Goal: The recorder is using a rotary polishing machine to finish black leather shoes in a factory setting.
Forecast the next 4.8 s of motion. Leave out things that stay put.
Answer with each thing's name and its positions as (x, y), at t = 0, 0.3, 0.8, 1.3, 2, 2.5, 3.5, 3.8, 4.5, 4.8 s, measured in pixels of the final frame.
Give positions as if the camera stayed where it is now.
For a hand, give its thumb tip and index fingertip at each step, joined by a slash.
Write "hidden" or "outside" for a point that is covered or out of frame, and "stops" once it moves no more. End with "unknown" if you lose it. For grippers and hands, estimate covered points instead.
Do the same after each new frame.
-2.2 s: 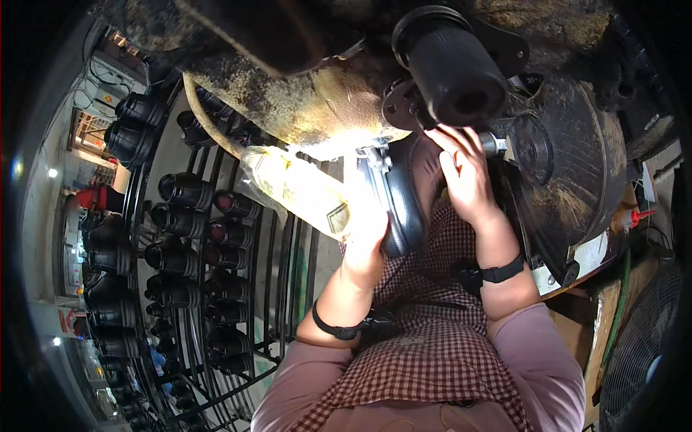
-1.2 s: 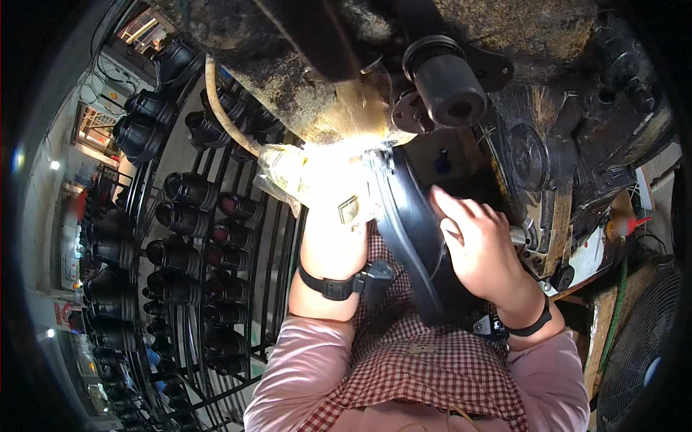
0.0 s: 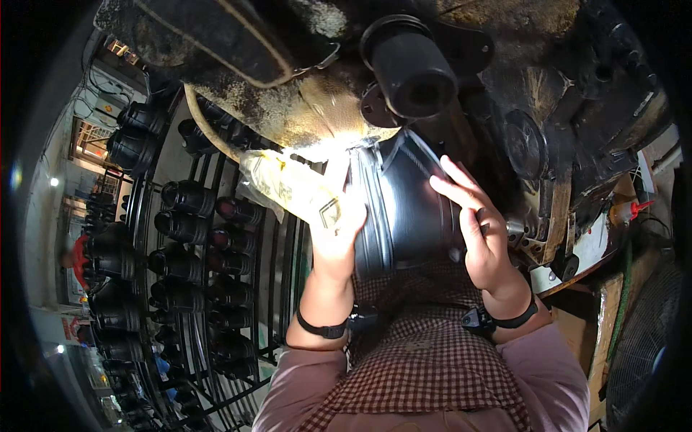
black leather shoe: (405, 207) (400, 185) (375, 199) (277, 226) (116, 210) stops
black leather shoe: (131, 149) (131, 149) (131, 149) (131, 149) (131, 149) (134, 149) (313, 225) (394, 187) (403, 184) (400, 189)
blue thread snips: hidden (464, 220) (443, 216) (398, 238) (361, 259) (386, 235) (473, 172) (453, 200) (469, 197) (473, 194)
left hand: (351, 202)/(335, 160) (335, 171)/(343, 152) (342, 205)/(315, 162) (290, 253)/(268, 215) (131, 231)/(140, 195) (131, 129)/(123, 136) (311, 270)/(280, 227) (355, 199)/(336, 161) (349, 208)/(341, 174) (338, 208)/(335, 176)
right hand: (466, 203)/(438, 184) (484, 191)/(459, 161) (445, 226)/(444, 217) (356, 231)/(361, 220) (351, 261)/(332, 242) (372, 256)/(362, 229) (440, 171)/(436, 182) (433, 201)/(427, 183) (426, 204)/(430, 187) (438, 192)/(446, 193)

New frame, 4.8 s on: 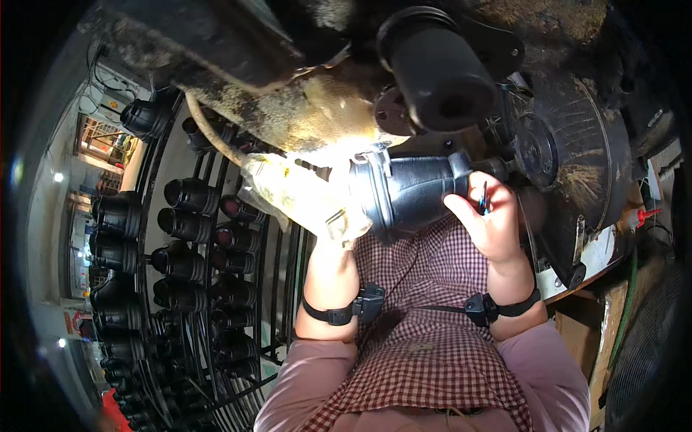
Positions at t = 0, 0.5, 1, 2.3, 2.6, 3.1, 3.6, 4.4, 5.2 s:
black leather shoe: (409, 192) (416, 236) (412, 224) (414, 196) (425, 236) (430, 238) (423, 234) (412, 189) (306, 233)
blue thread snips: (483, 200) (495, 205) hidden hidden hidden hidden hidden (505, 239) (438, 240)
left hand: (345, 212)/(342, 178) (402, 275)/(362, 214) (393, 264)/(359, 198) (348, 158)/(378, 148) (334, 159)/(363, 150) (406, 250)/(372, 180) (370, 233)/(364, 182) (358, 170)/(360, 147) (281, 271)/(289, 210)
right hand: (447, 197)/(456, 198) (461, 195)/(471, 207) (472, 171)/(462, 155) (447, 164)/(445, 162) (463, 226)/(456, 192) (460, 217)/(448, 183) (488, 224)/(459, 198) (513, 244)/(493, 217) (362, 249)/(355, 230)

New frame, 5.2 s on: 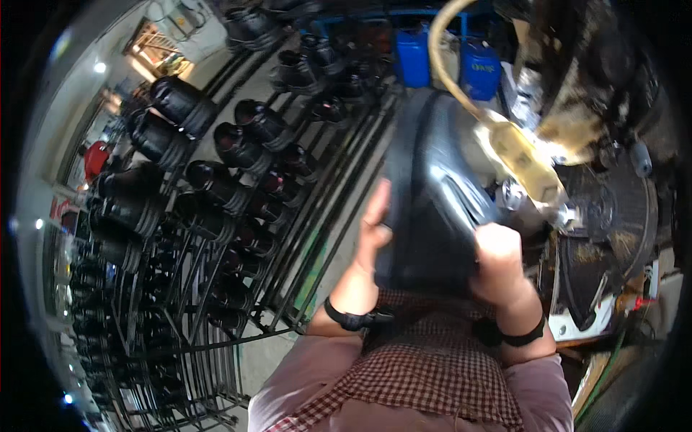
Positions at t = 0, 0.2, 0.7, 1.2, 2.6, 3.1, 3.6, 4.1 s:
black leather shoe: (430, 200) (371, 152) (213, 56) (209, 68) stops
blue thread snips: (520, 249) (506, 245) (476, 236) (475, 240) (450, 126) (425, 115) (396, 125) (418, 122)
black metal wheeled shoe rack: (211, 216) (211, 216) (211, 216) (229, 163) (249, 156) (252, 158) (257, 149) (257, 149)
left hand: (375, 228)/(394, 175) (319, 163)/(342, 122) (211, 79)/(243, 57) (274, 65)/(271, 62) (270, 76)/(256, 81) (274, 72)/(257, 79) (373, 39)/(375, 41) (428, 84)/(428, 84)
right hand: (466, 234)/(471, 215) (455, 234)/(452, 210) (462, 238)/(463, 215) (461, 244)/(462, 224) (440, 134)/(436, 119) (419, 125)/(411, 107) (390, 131)/(382, 104) (419, 131)/(420, 112)

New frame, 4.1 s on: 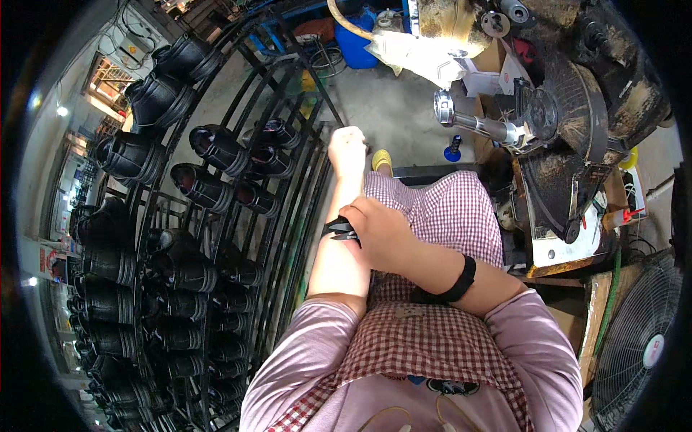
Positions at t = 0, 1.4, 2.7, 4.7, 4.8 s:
blue thread snips: (344, 230) hidden (440, 200) hidden hidden
left hand: (356, 132)/(357, 130) (358, 117)/(353, 123) (421, 148)/(421, 146) (173, 100)/(170, 102) (160, 107)/(155, 111)
right hand: (347, 241)/(343, 213) (376, 238)/(374, 211) (410, 206)/(405, 193) (368, 187)/(371, 174) (373, 186)/(376, 174)

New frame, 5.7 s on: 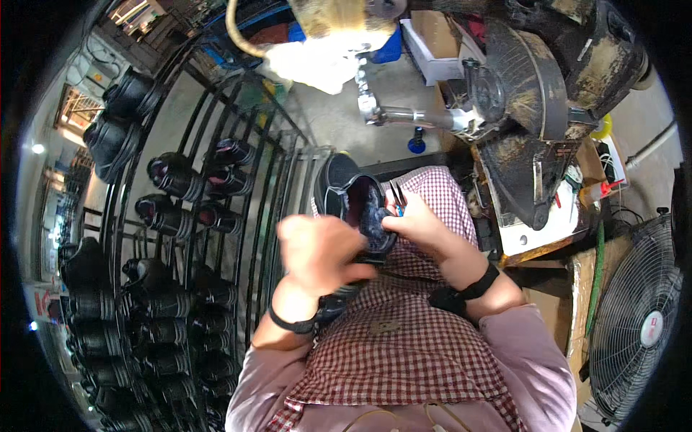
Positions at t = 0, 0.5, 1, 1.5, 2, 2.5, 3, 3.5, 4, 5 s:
black leather shoe: (353, 207) (281, 185) (379, 171) (380, 166) (378, 166) (379, 195) (376, 180) (374, 168) (377, 161) (396, 195)
blue thread snips: (398, 201) (440, 121) (428, 151) (437, 139) (443, 130) (449, 139) hidden hidden hidden hidden
left hand: (361, 252)/(334, 237) (282, 199)/(256, 165) (337, 131)/(331, 102) (322, 127)/(329, 106) (308, 131)/(331, 126) (372, 190)/(336, 144) (373, 183)/(343, 136) (361, 141)/(346, 114) (347, 131)/(360, 109) (335, 107)/(336, 81)
right hand: (378, 223)/(392, 215) (410, 115)/(404, 124) (386, 161)/(391, 136) (394, 147)/(400, 131) (405, 128)/(411, 122) (412, 139)/(424, 128) (439, 119)/(429, 108) (417, 112)/(406, 84) (416, 105)/(404, 84) (428, 157)/(420, 124)

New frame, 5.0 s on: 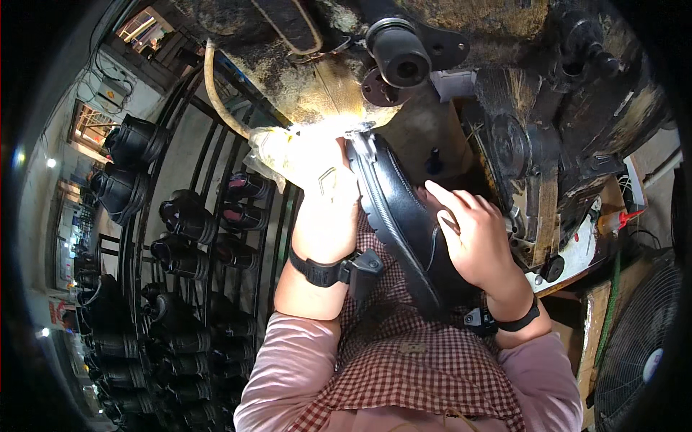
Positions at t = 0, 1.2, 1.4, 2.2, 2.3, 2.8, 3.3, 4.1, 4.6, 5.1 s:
black leather shoe: (413, 227) (398, 198) (393, 183) (299, 213) (287, 209) (302, 228) (108, 285) (110, 301) stops
blue thread snips: hidden hidden hidden (383, 242) (355, 247) (347, 262) (338, 280) (314, 304) (327, 311) (335, 294)
left hand: (342, 171)/(342, 139) (350, 189)/(337, 155) (345, 172)/(337, 145) (314, 244)/(268, 218) (323, 252)/(272, 224) (274, 286)/(281, 218) (123, 299)/(131, 266) (181, 225)/(187, 209) (209, 205)/(217, 199) (254, 182)/(251, 179)
right hand: (442, 218)/(434, 183) (451, 206)/(433, 179) (449, 201)/(437, 168) (366, 244)/(379, 235) (341, 245)/(352, 237) (354, 253)/(329, 226) (337, 286)/(313, 268) (305, 323)/(287, 307) (323, 330)/(312, 318) (320, 315)/(319, 305)

